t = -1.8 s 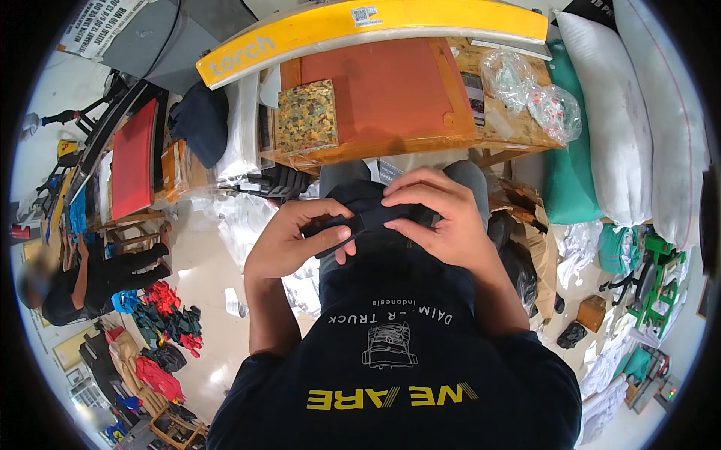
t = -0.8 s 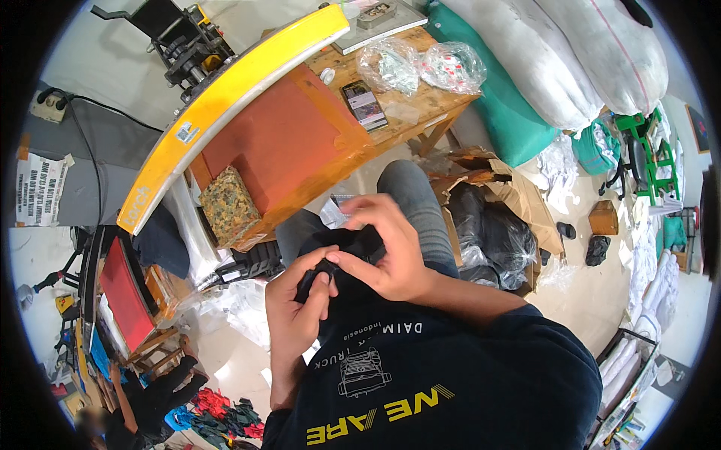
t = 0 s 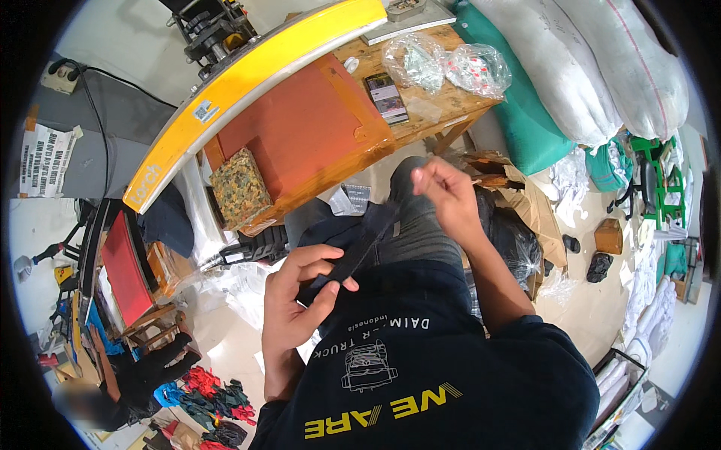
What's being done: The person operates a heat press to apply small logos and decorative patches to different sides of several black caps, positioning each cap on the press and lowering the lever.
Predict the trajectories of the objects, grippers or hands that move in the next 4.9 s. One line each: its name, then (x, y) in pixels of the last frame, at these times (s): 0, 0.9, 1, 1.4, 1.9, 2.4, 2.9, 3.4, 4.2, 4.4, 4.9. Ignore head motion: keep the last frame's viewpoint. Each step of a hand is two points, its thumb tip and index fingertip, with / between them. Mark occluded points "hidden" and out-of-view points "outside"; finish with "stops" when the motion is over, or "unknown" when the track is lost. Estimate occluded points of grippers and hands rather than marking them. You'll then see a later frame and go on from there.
black visor cap: (340, 245) (303, 256) (327, 265) (327, 264) (315, 271) (327, 250) (330, 247) (324, 249) (312, 240) (305, 235) (296, 254)
left hand: (340, 284)/(342, 247) (279, 282)/(273, 259) (305, 286)/(297, 261) (323, 296)/(312, 284) (315, 302)/(292, 288) (333, 283)/(309, 282) (341, 273)/(321, 271) (335, 274)/(320, 270) (307, 267)/(301, 267) (303, 263)/(298, 266) (297, 271)/(295, 267)
right hand: (402, 182)/(404, 171) (416, 228)/(409, 193) (390, 277)/(369, 198) (370, 270)/(369, 259) (402, 196)/(398, 188) (471, 76)/(474, 75) (467, 80)/(473, 78) (472, 79)/(476, 78) (477, 72)/(481, 66) (484, 64)/(485, 62) (359, 209)/(339, 187)

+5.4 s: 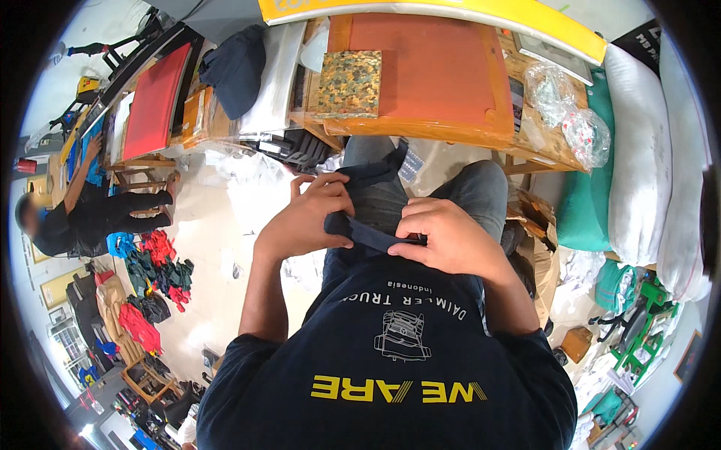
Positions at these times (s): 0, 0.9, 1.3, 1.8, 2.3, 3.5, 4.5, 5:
black visor cap: (356, 214) (362, 142) (366, 161) (441, 180) (468, 216) (399, 204) (281, 99) (279, 99)
small red and green logo patch: hidden hidden hidden (506, 227) hidden hidden hidden (390, 91)
left hand: (345, 249)/(345, 218) (331, 240)/(333, 234) (326, 248)/(335, 246) (366, 195)/(376, 203) (417, 178)/(429, 187) (390, 241)/(382, 210) (341, 99)/(352, 76) (349, 98)/(349, 78)
right hand: (393, 258)/(407, 242) (466, 138)/(429, 142) (434, 195)/(422, 163) (495, 240)/(485, 214) (492, 251)/(490, 235) (421, 216)/(425, 192) (380, 93)/(373, 77) (390, 103)/(384, 67)

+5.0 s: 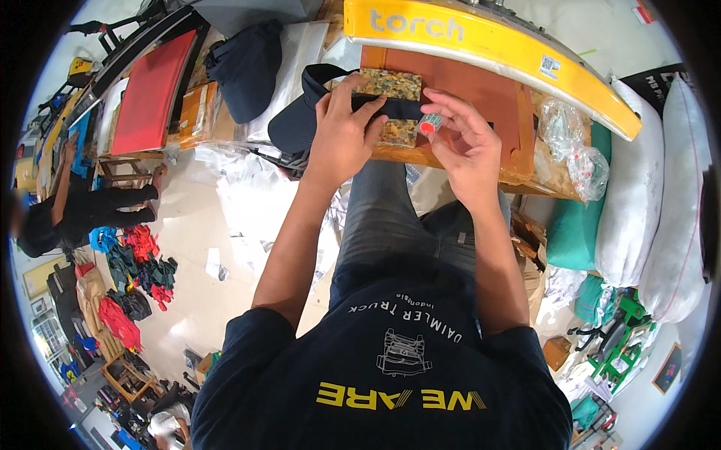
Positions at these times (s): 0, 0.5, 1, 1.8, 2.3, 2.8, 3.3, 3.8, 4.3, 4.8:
small red and green logo patch: (430, 124) (410, 107) (390, 104) (393, 110) (389, 109) stops
left hand: (380, 120)/(382, 98) (380, 122)/(384, 100) (380, 123)/(376, 91) (377, 125)/(385, 111) (378, 124)/(382, 111) stops
right hand: (427, 135)/(429, 98) (408, 110)/(409, 91) (392, 108)/(385, 75) (428, 121)/(439, 102) (386, 151)/(403, 106) (387, 153)/(402, 105) (387, 153)/(404, 104) (395, 147)/(405, 105) (388, 145)/(398, 110) (387, 146)/(399, 110)

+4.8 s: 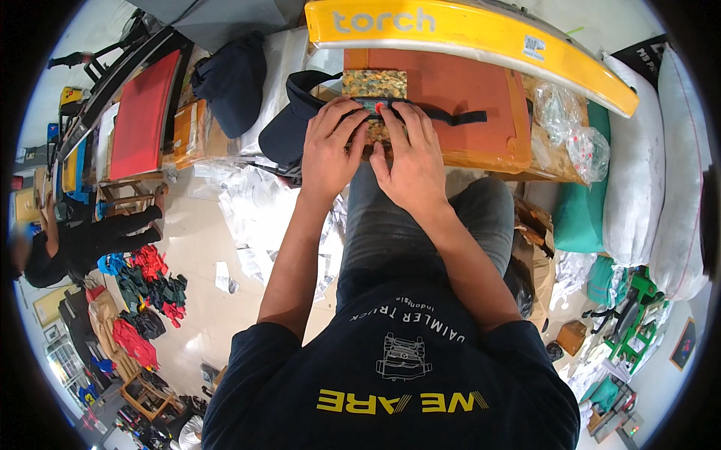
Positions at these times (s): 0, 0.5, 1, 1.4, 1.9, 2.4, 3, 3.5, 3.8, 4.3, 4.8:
right hand: (379, 147)/(387, 109) (379, 147)/(387, 109) (379, 146)/(387, 109) (377, 148)/(385, 109) (378, 147)/(386, 109) (379, 147)/(387, 109) (379, 147)/(387, 109) (379, 147)/(387, 111) (379, 147)/(387, 110) (378, 147)/(386, 111) (385, 118)/(388, 103)

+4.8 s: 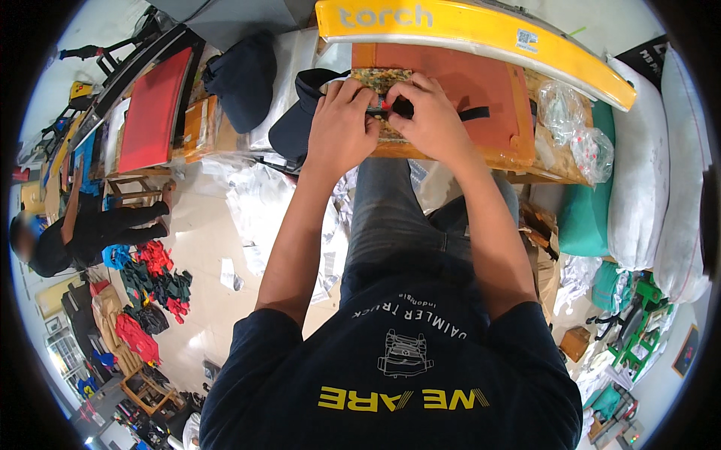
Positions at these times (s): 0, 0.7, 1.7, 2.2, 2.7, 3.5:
yellow heat press platen with lever: (479, 27) (479, 27) hidden hidden (451, 69) (424, 66)
left hand: (365, 119)/(370, 102) (362, 118)/(356, 92) (354, 116)/(346, 104) (352, 119)/(346, 106) (343, 115)/(345, 107) (507, 192)/(506, 144)

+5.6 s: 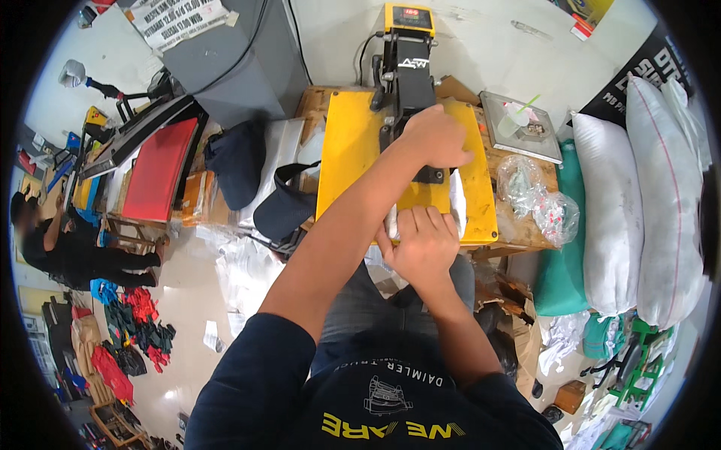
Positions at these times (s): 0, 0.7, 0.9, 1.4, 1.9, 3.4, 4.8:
yellow heat press platen with lever: (403, 163) (401, 159) (402, 159) (402, 159) (402, 156) (389, 120) (425, 118)
left hand: (465, 154)/(440, 153) (467, 156)/(443, 152) (468, 157)/(445, 153) (466, 158)/(447, 151) (470, 160)/(447, 152) (275, 232)/(283, 234) unknown
right hand: (380, 220)/(405, 226) (383, 219)/(406, 224) (384, 219)/(407, 225) (385, 218)/(408, 225) (386, 214)/(410, 224) (321, 208)/(296, 140) (333, 224)/(334, 182)

